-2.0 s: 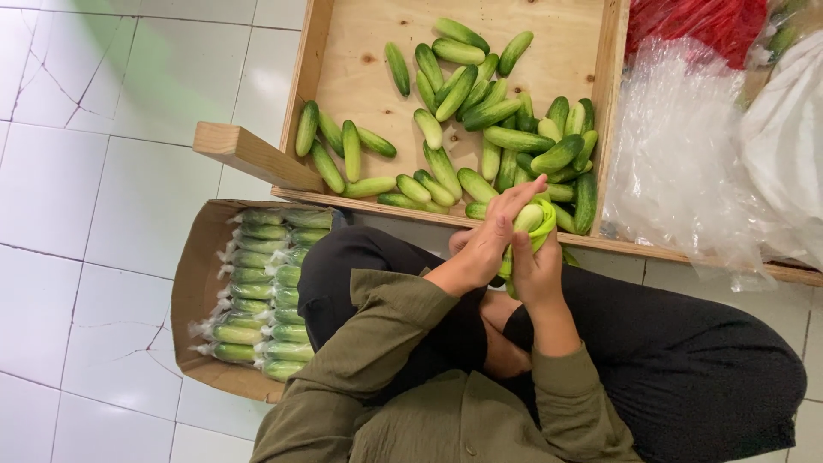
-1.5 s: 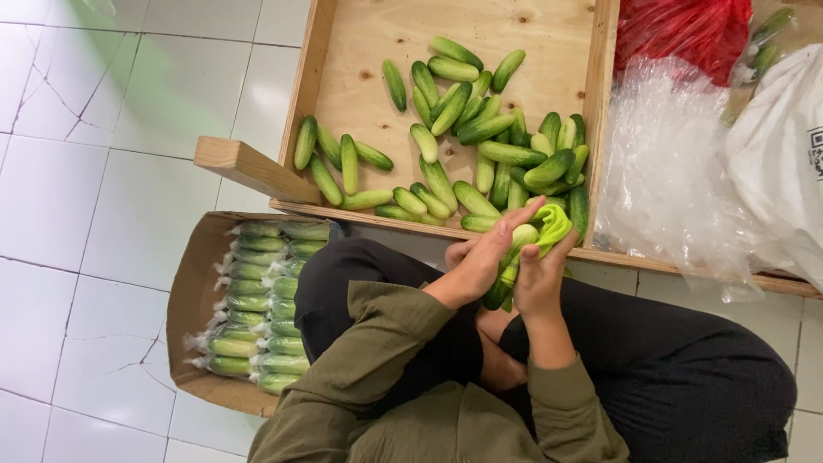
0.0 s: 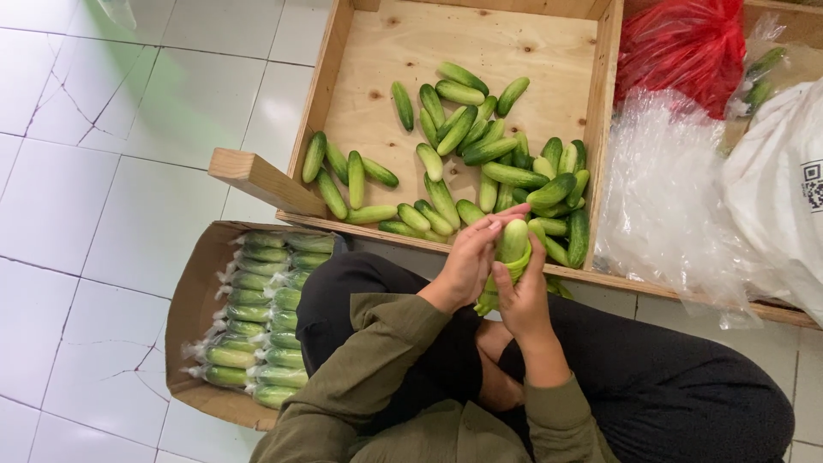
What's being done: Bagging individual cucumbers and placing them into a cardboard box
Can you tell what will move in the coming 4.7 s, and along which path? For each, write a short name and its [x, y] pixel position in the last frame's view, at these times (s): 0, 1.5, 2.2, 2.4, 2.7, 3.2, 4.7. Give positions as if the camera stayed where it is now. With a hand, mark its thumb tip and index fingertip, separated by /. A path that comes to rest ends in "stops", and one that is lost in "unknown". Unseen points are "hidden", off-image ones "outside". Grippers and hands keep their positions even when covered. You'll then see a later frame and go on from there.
green cucumber: [509, 253] [468, 228] [518, 246] [525, 248] [501, 263] [507, 251] [481, 247]
lime green cloth: [505, 271] [476, 281] [520, 259] [521, 263] [512, 247] [520, 258] [497, 230]
left hand: [501, 222]/[521, 219] [451, 211]/[484, 191] [486, 230]/[519, 221] [508, 237]/[528, 224] [491, 226]/[510, 208] [511, 242]/[519, 224] [458, 212]/[495, 192]
right hand: [497, 264]/[527, 233] [475, 269]/[492, 227] [498, 255]/[552, 222] [525, 238]/[534, 229] [539, 209]/[524, 228] [548, 197]/[526, 222] [513, 205]/[506, 217]

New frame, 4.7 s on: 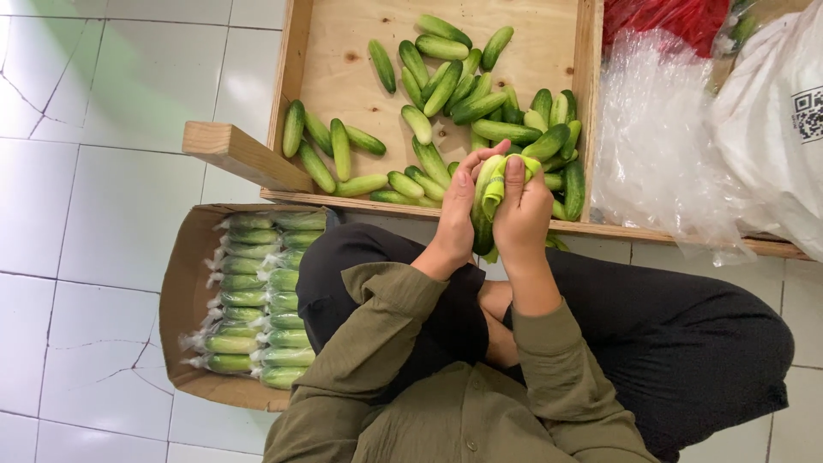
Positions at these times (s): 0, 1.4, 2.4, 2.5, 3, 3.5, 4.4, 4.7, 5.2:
green cucumber: [486, 206] [488, 215] [468, 192] [469, 204] [488, 208] [484, 230] [483, 234] [462, 201] [445, 194]
lime green cloth: [502, 186] [495, 194] [483, 251] [479, 250] [487, 230] [485, 223] [482, 239] [465, 242] [484, 201]
left hand: [460, 171]/[496, 147] [488, 178]/[508, 155] [448, 152]/[456, 132] [462, 163]/[464, 145] [490, 171]/[503, 164] [484, 172]/[505, 163] [505, 175]/[500, 192] [453, 151]/[455, 169] [411, 142]/[420, 148]
right hand: [517, 158]/[509, 173] [511, 157]/[501, 171] [491, 205]/[466, 213] [490, 206]/[467, 208] [511, 191]/[486, 192] [496, 186]/[477, 209] [500, 195]/[477, 184] [458, 202]/[454, 196] [483, 216]/[503, 180]

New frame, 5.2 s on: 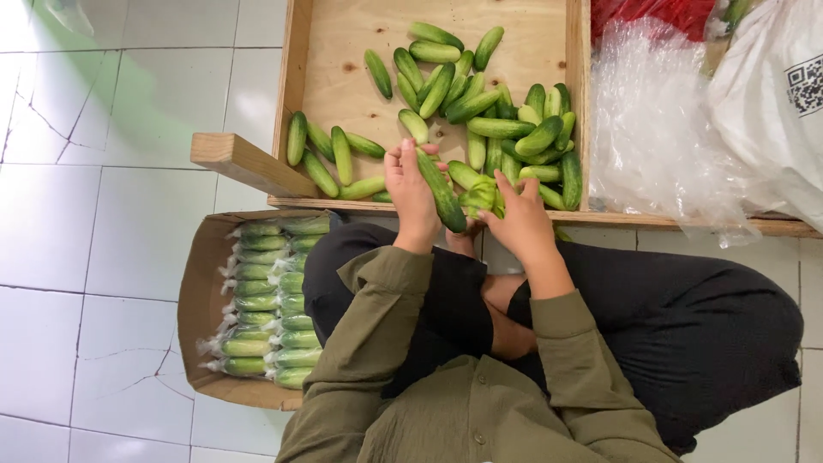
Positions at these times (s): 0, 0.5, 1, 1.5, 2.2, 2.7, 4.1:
green cucumber: [440, 190] [533, 223] [643, 276] [654, 268] [647, 257] [644, 254] [613, 222]
lime green cloth: [484, 198] [509, 195] stops
left hand: [403, 142]/[413, 147] [512, 173]/[539, 187] [652, 213]/[663, 198] [672, 211]/[689, 190] [697, 189]/[640, 206] [647, 189]/[632, 190] [544, 222]/[554, 215]
right hand: [480, 211]/[499, 175] [522, 237]/[532, 223] [636, 289]/[632, 268] [648, 277]/[641, 259] [640, 266]/[634, 252] [638, 262]/[632, 247] [567, 233]/[588, 218]

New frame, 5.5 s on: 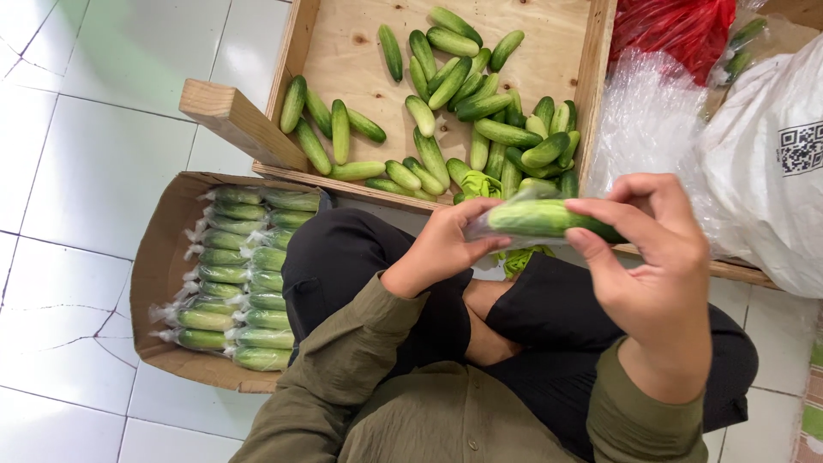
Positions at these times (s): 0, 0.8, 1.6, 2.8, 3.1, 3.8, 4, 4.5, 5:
green cucumber: [553, 220] [482, 221] [493, 238] [467, 220] [484, 233] [489, 234] [492, 234] [447, 217] [445, 233]
clear plastic bag: [517, 219] [498, 226] [526, 212] [514, 182] [531, 199] [531, 200] [535, 199] [450, 159] [443, 161]
left hand: [511, 244]/[510, 208] [513, 246]/[501, 214] [519, 262]/[512, 236] [498, 221]/[487, 221] [512, 239]/[490, 236] [518, 245]/[491, 245] [519, 245]/[493, 246] [461, 194]/[456, 182] [450, 207]/[461, 182]
right hand: [573, 222]/[574, 199] [501, 252]/[531, 199] [584, 199]/[586, 212] [511, 239]/[516, 205] [538, 210]/[540, 199] [530, 211]/[527, 198] [585, 184]/[579, 183] [471, 265]/[472, 205] [465, 251]/[463, 233]

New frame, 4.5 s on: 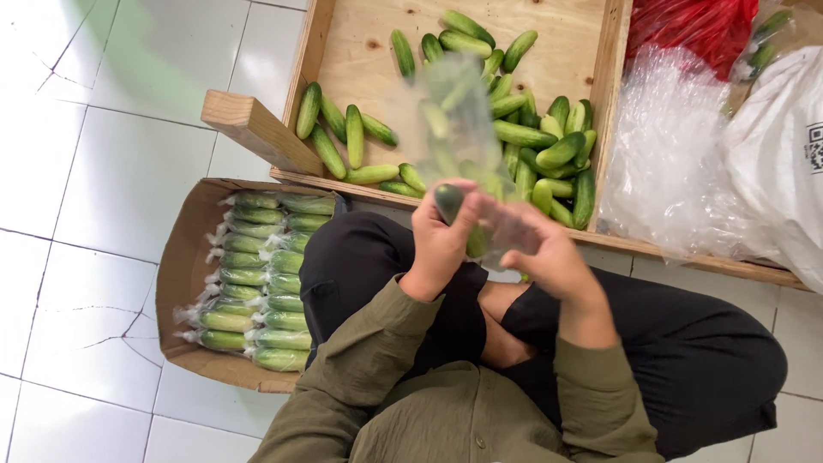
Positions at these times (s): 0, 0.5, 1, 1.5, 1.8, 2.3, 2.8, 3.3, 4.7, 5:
green cucumber: [460, 219] [459, 234] [442, 214] [439, 212] [451, 211] [457, 238] [464, 249] [483, 274] [478, 312] [509, 289]
clear plastic bag: [463, 161] [456, 162] [411, 155] [407, 163] [434, 163] [433, 177] [462, 185] [523, 236] [521, 286] [528, 285]
left hand: [474, 195]/[470, 184] [464, 209]/[474, 183] [431, 175]/[430, 168] [421, 172]/[425, 169] [424, 180]/[441, 169] [453, 191]/[461, 177] [478, 199]/[484, 207] [533, 256]/[516, 273] [540, 313]/[504, 312] [543, 314]/[551, 305]
right hand: [485, 266]/[485, 206] [479, 252]/[477, 235] [496, 238]/[495, 206] [442, 261]/[445, 236] [462, 250]/[469, 233] [481, 256]/[474, 240] [502, 236]/[490, 220] [509, 236]/[515, 224] [569, 274]/[571, 258] [561, 284]/[561, 283]

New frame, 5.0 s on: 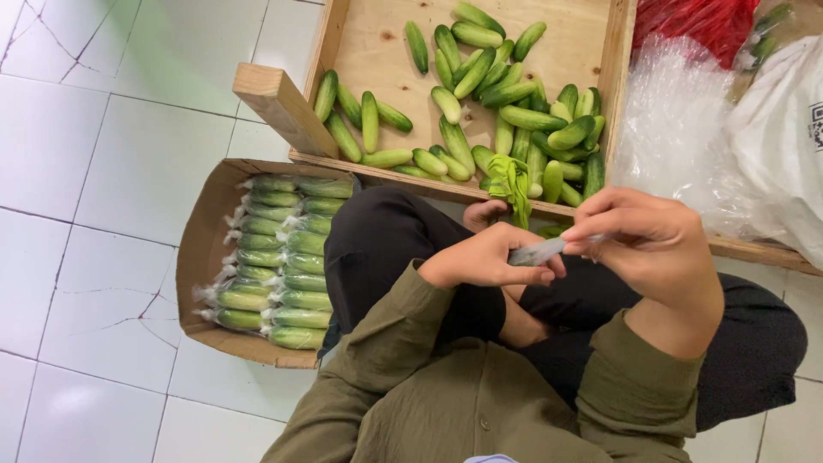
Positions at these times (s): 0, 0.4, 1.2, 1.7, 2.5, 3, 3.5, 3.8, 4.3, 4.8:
green cucumber: [517, 260] [510, 269] [544, 294] [549, 255] [522, 210] [534, 211] [534, 208] [536, 211] [533, 214] [511, 217]
clear plastic bag: [536, 252] [537, 263] [580, 266] [548, 245] [523, 188] [535, 194] [533, 193] [533, 198] [531, 205] [519, 208]
left hand: [551, 281]/[558, 275] [545, 268]/[542, 252] [574, 282]/[559, 288] [556, 179]/[552, 186] [511, 174]/[506, 171] [545, 197]/[537, 178] [532, 187]/[534, 175] [529, 190]/[533, 180] [525, 186]/[532, 181] [515, 176]/[519, 164]
right hand: [569, 246]/[569, 244] [583, 259]/[573, 258] [609, 229]/[608, 223] [506, 220]/[504, 215] [513, 186]/[514, 183] [544, 177]/[545, 183] [539, 180]/[534, 166] [538, 180]/[535, 174] [535, 181]/[535, 191] [532, 182]/[529, 185]

